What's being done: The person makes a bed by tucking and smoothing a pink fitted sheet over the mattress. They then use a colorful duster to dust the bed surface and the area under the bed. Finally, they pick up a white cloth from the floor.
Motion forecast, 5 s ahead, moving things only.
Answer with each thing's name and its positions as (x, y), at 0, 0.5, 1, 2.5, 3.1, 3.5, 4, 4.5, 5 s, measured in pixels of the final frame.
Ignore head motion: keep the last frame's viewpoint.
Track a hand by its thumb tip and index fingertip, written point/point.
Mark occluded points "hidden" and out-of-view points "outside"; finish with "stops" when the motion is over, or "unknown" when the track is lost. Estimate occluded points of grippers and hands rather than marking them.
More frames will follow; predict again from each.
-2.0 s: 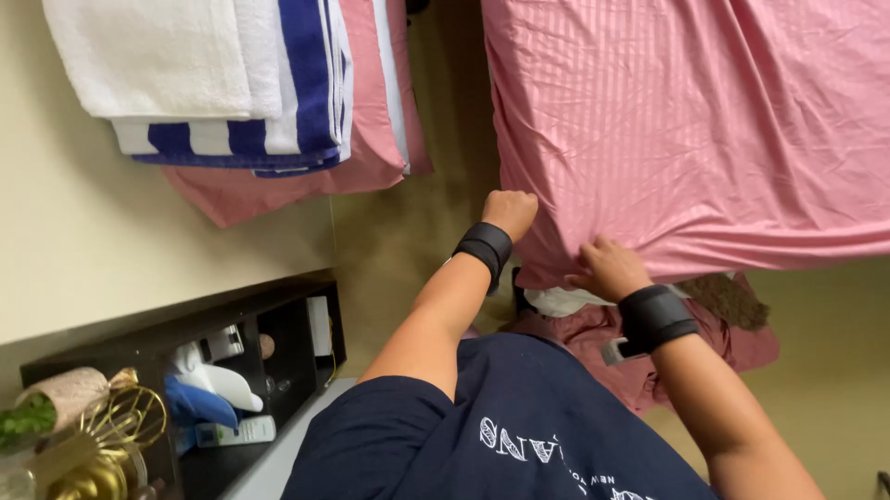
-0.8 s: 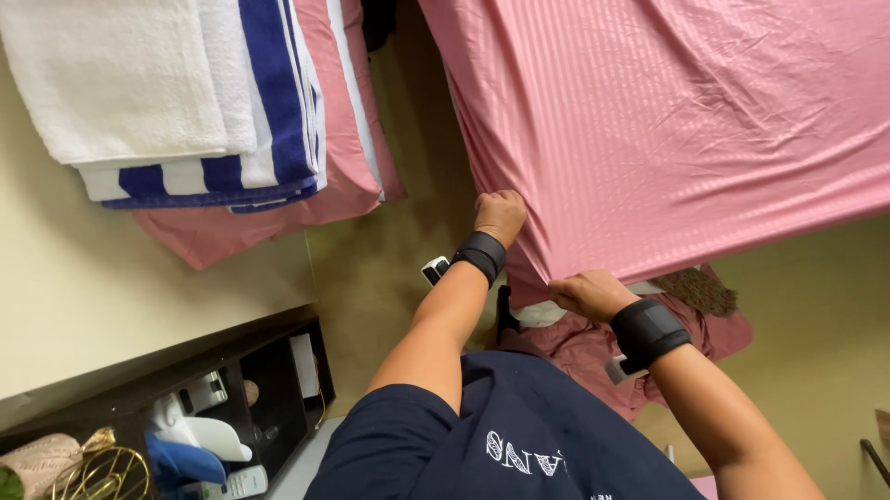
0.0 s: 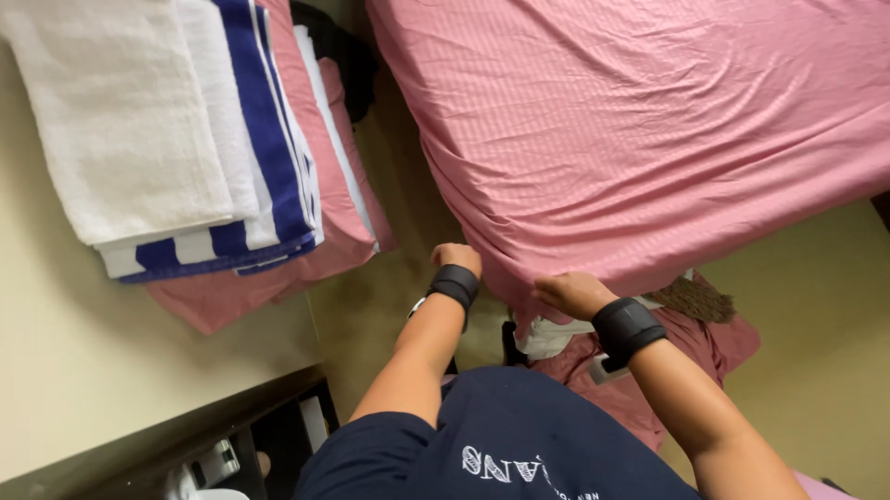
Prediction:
pink fitted sheet: (647, 125) (605, 113) (605, 113) (576, 22) (555, 43) (545, 13) (559, 35) (543, 12) (548, 54)
left hand: (468, 261)/(462, 262) (412, 249)/(412, 251) (410, 169)/(412, 174) outside outside outside outside outside outside
right hand: (537, 295)/(542, 291) (478, 248)/(486, 242) (479, 180)/(485, 179) (465, 47)/(483, 50) (447, 37)/(447, 44) outside (436, 31)/(445, 36) (434, 15)/(434, 20) (432, 39)/(444, 47)

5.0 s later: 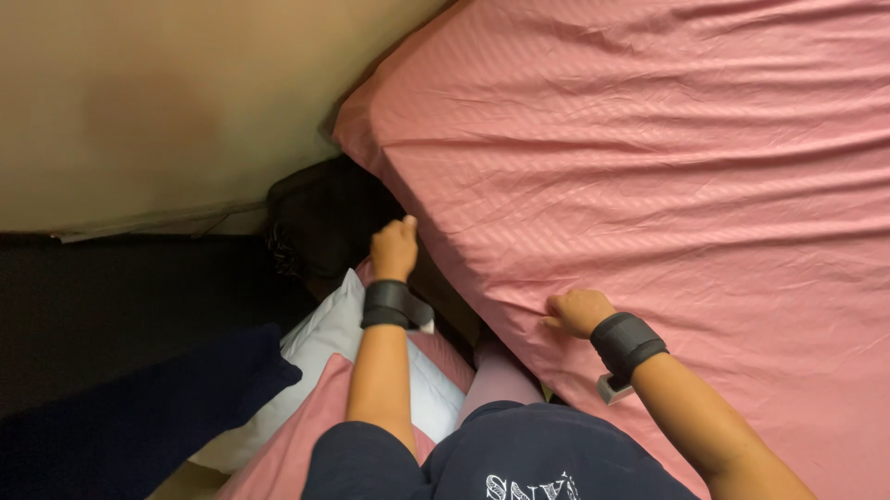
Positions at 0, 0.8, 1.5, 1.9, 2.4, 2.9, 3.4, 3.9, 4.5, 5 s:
pink fitted sheet: (667, 208) (679, 207) (684, 202) (700, 181) (701, 182) (725, 144) (680, 184) (661, 208) (721, 207) (721, 207)
left hand: (409, 220)/(403, 236) (458, 229)/(445, 236) (492, 212)/(481, 219) (498, 206)/(485, 212) (497, 213)/(484, 223) (511, 202)/(503, 214) (511, 180)/(499, 191) (516, 188)/(496, 186) (500, 283)/(490, 274) (553, 363)/(545, 355)
right hand: (543, 322)/(556, 313) (515, 352)/(544, 337) (561, 325)/(578, 324) (570, 311)/(584, 315) (557, 317)/(569, 315) (583, 309)/(593, 305) (560, 283)/(570, 281) (564, 273)/(575, 269) (602, 337)/(602, 331) (668, 397)/(668, 387)

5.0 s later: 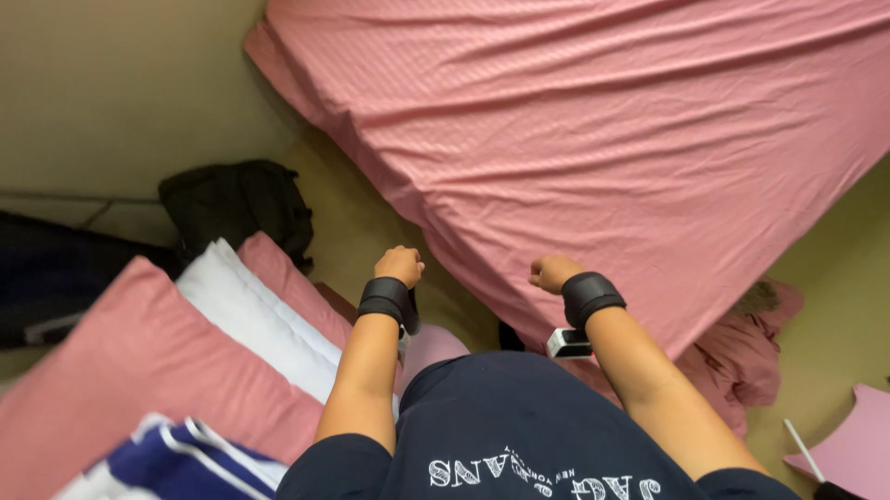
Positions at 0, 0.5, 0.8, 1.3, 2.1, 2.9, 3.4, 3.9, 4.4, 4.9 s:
pink fitted sheet: (598, 118) (598, 118) (598, 118) (598, 118) (642, 229) (660, 222) (621, 256) (630, 210) (497, 73) (497, 73)
left hand: (423, 264)/(418, 261) (491, 330)/(486, 320) (504, 364)/(499, 352) (517, 372)/(520, 367) (604, 413)/(600, 401) (621, 450)/(608, 427) (615, 445)/(604, 413) (607, 428)/(591, 413) (725, 376)/(711, 364) outside/(876, 289)
right hand: (531, 279)/(533, 275) (596, 343)/(598, 338) (607, 380)/(609, 378) (638, 415)/(638, 408) (676, 389)/(671, 385) (667, 399)/(661, 394) (714, 439)/(707, 432) (811, 408)/(802, 397) outside/(889, 367) outside

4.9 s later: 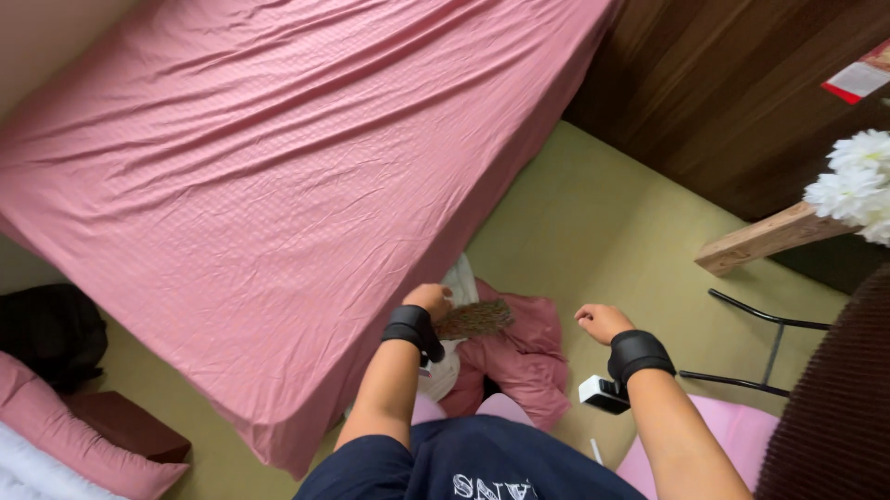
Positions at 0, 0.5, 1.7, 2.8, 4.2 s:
pink fitted sheet: (299, 167) (299, 167) (299, 167) (419, 90) (425, 53)
left hand: (451, 304)/(449, 294) (458, 258)/(452, 255) (515, 132)/(519, 127) (523, 153)/(516, 153) (455, 50)/(448, 58)
right hand: (579, 320)/(577, 316) (633, 257)/(627, 251) (596, 75)/(587, 74) (564, 85)/(545, 84) (511, 0)/(495, 9)

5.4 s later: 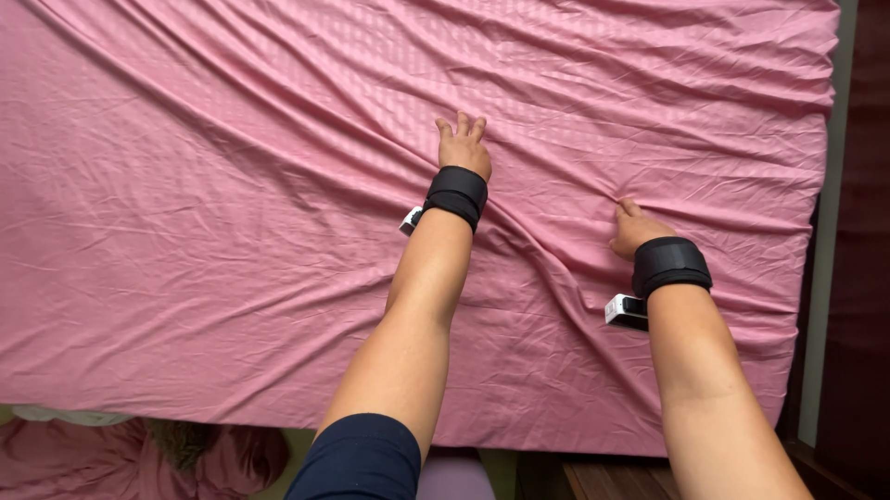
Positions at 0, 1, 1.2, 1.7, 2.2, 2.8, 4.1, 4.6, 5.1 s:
pink fitted sheet: (417, 201) (397, 177) (376, 162) (356, 112) (392, 65) (408, 14) outside outside outside
left hand: (481, 153)/(474, 148) (485, 199)/(500, 152) (373, 187)/(372, 169) (452, 53)/(464, 38) (463, 17)/outside outside outside outside outside
right hand: (618, 244)/(619, 205) (692, 218)/(721, 169) (682, 215)/(696, 172) (642, 191)/(647, 152) (538, 122)/(573, 105) (560, 107)/(621, 75) outside outside outside

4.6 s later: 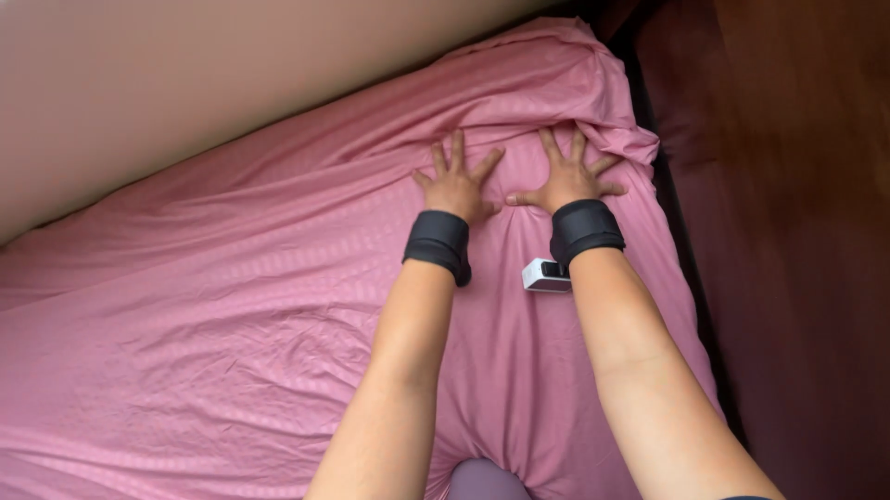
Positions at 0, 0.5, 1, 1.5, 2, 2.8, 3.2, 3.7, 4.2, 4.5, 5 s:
pink fitted sheet: (355, 306) (367, 272) (369, 265) (372, 254) (355, 265) (359, 260) (360, 255) (357, 262) (361, 261) (335, 287) (284, 351)
left hand: (499, 210)/(500, 148) (564, 68)/(579, 36) (568, 70)/(592, 26) (585, 61)/(574, 24) (567, 72)/(574, 52) (563, 60)/(587, 39) (573, 47)/(571, 37) (559, 33)/(554, 24) (545, 23)/outside (481, 149)/(485, 115) (407, 392)/(397, 332)
right hand: (506, 204)/(544, 126) (519, 196)/(551, 118) (512, 199)/(548, 123) (514, 196)/(546, 127) (504, 200)/(544, 123) (505, 197)/(542, 119) (505, 196)/(544, 122) (504, 191)/(541, 119) (505, 192)/(541, 108) (502, 191)/(539, 106) (578, 260)/(581, 193)

